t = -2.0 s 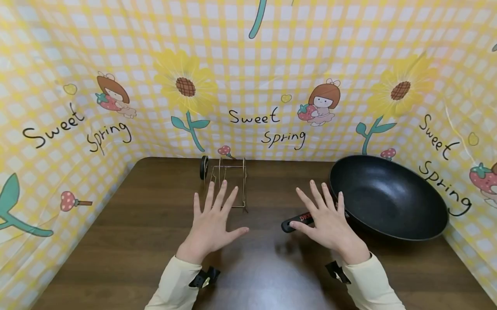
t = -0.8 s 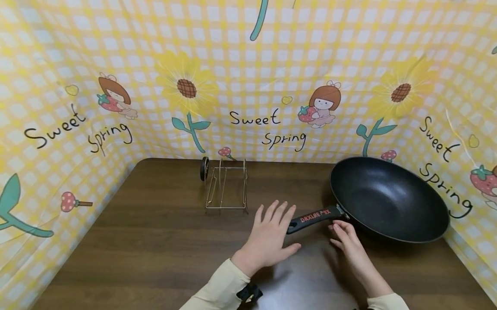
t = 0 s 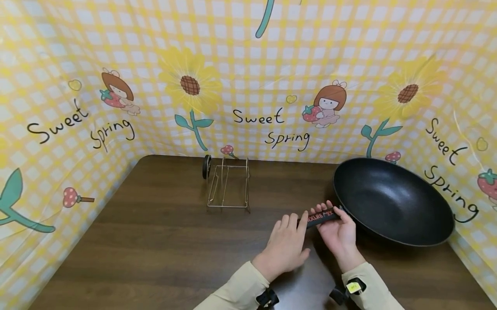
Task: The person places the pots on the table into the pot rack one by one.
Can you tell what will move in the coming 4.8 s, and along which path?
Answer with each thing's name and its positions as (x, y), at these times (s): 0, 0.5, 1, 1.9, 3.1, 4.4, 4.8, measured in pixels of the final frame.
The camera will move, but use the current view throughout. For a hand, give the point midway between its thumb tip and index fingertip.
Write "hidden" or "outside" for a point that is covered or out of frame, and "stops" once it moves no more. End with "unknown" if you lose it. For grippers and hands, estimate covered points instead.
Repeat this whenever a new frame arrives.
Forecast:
black wok with long handle: (391, 202) (390, 202) (404, 182) (413, 147) (359, 118) (323, 104) (296, 100)
left hand: (299, 230) (300, 230) (298, 227) (296, 244) (274, 245) (248, 249) (235, 254)
right hand: (321, 203) (323, 207) (322, 203) (315, 198) (287, 189) (264, 191) (247, 197)

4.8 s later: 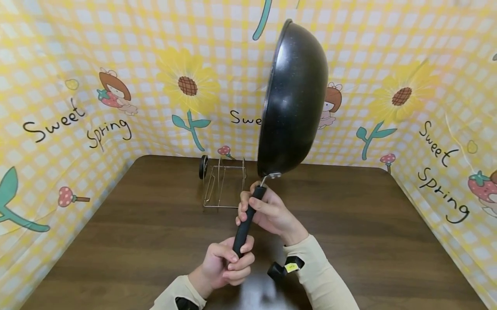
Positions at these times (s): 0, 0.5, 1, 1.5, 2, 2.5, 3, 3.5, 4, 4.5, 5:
black wok with long handle: (292, 102) (258, 102) (238, 104) (227, 111) (227, 113) (216, 117) (217, 127) (220, 132) (223, 140) (227, 146) (224, 149)
left hand: (231, 254) (216, 255) (205, 255) (202, 258) (201, 258) (197, 258) (195, 259) (200, 260) (200, 264) (202, 269) (205, 270)
right hand: (243, 197) (224, 199) (209, 201) (204, 203) (204, 201) (198, 202) (196, 204) (201, 207) (203, 211) (204, 216) (203, 219)

